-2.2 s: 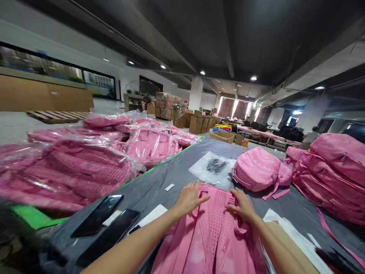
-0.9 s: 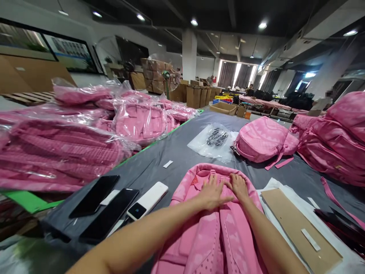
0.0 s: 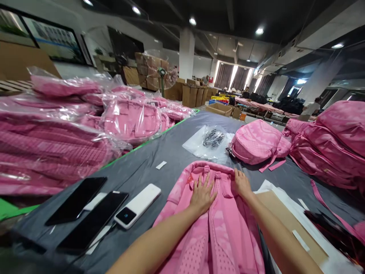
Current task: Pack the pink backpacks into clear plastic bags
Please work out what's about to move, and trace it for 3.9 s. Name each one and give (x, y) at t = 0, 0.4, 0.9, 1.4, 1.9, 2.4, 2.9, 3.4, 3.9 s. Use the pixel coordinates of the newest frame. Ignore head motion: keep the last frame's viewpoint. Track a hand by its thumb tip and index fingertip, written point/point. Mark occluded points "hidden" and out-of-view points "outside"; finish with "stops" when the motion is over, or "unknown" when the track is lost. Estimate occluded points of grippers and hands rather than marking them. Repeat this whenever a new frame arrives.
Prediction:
pink backpack: (210, 225) (209, 233) (211, 227) (211, 227) (204, 215) stops
clear plastic bag: (209, 143) (209, 143) (209, 143) (209, 143) (209, 143) (209, 143) (209, 143) (204, 149) (206, 184)
left hand: (215, 192)/(214, 180) (211, 193)/(214, 187) outside (207, 236)/(210, 213) (201, 252)/(207, 223) (221, 214)/(219, 190) (218, 216)/(219, 191) (218, 210)/(218, 192) (182, 213)/(192, 212)
right hand: (236, 179)/(234, 172) (208, 231)/(204, 217) (221, 212)/(216, 204) outside (196, 270)/(195, 270) (224, 182)/(222, 181) (233, 162)/(230, 160) (222, 157)/(224, 159) (180, 222)/(170, 205)

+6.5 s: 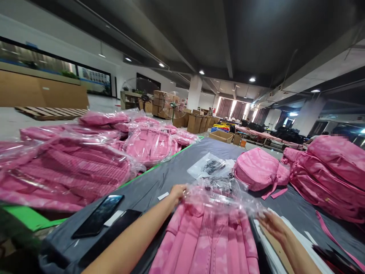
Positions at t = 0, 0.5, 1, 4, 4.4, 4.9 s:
clear plastic bag: hidden (224, 183) (221, 202) (214, 249) (212, 249) (210, 246)

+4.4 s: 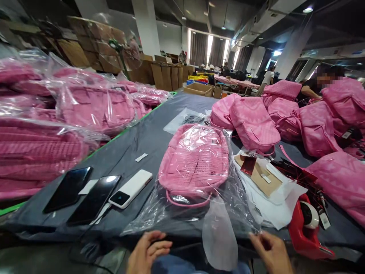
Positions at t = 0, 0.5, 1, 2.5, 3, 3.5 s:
clear plastic bag: (194, 183) (193, 181) (193, 181) (199, 177) (199, 185) (198, 186)
white tissue paper with red tag: (220, 234) (229, 232) (228, 244) hidden (228, 197) (228, 197)
left hand: (152, 235)/(161, 236) (215, 226)/(217, 227) (212, 241)/(217, 239) unknown
right hand: (249, 234)/(258, 250) (233, 218)/(231, 215) (227, 228)/(227, 222) (250, 201)/(248, 191) unknown

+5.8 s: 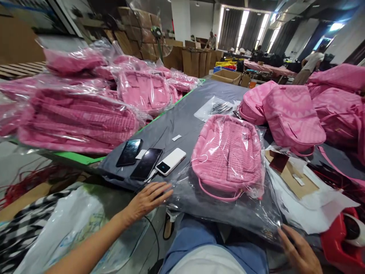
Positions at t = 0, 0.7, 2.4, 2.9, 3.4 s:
clear plastic bag: (225, 171) (227, 165) (226, 163) stops
left hand: (159, 198)/(172, 196) (173, 174)/(173, 180) (220, 180)/(207, 183) unknown
right hand: (287, 245)/(280, 233) (290, 206)/(285, 210) outside outside (334, 263)/(328, 273)

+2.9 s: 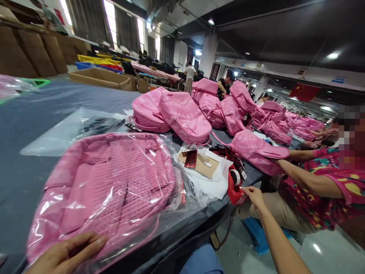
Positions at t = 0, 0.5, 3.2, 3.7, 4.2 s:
pink backpack: (115, 192) (113, 192) (128, 182) (117, 188) (117, 187)
clear plastic bag: (119, 201) (119, 201) (129, 196) (122, 198) (122, 197)
right hand: (243, 186)/(244, 191) (231, 207)/(234, 213) unknown

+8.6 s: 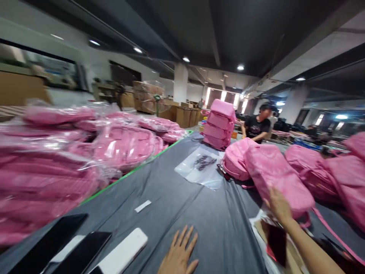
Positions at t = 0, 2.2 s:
pink backpack: (278, 177) (216, 250)
left hand: (199, 262)/(201, 235) (188, 189)/(187, 186)
right hand: (270, 202)/(267, 192) (218, 248)/(211, 240)

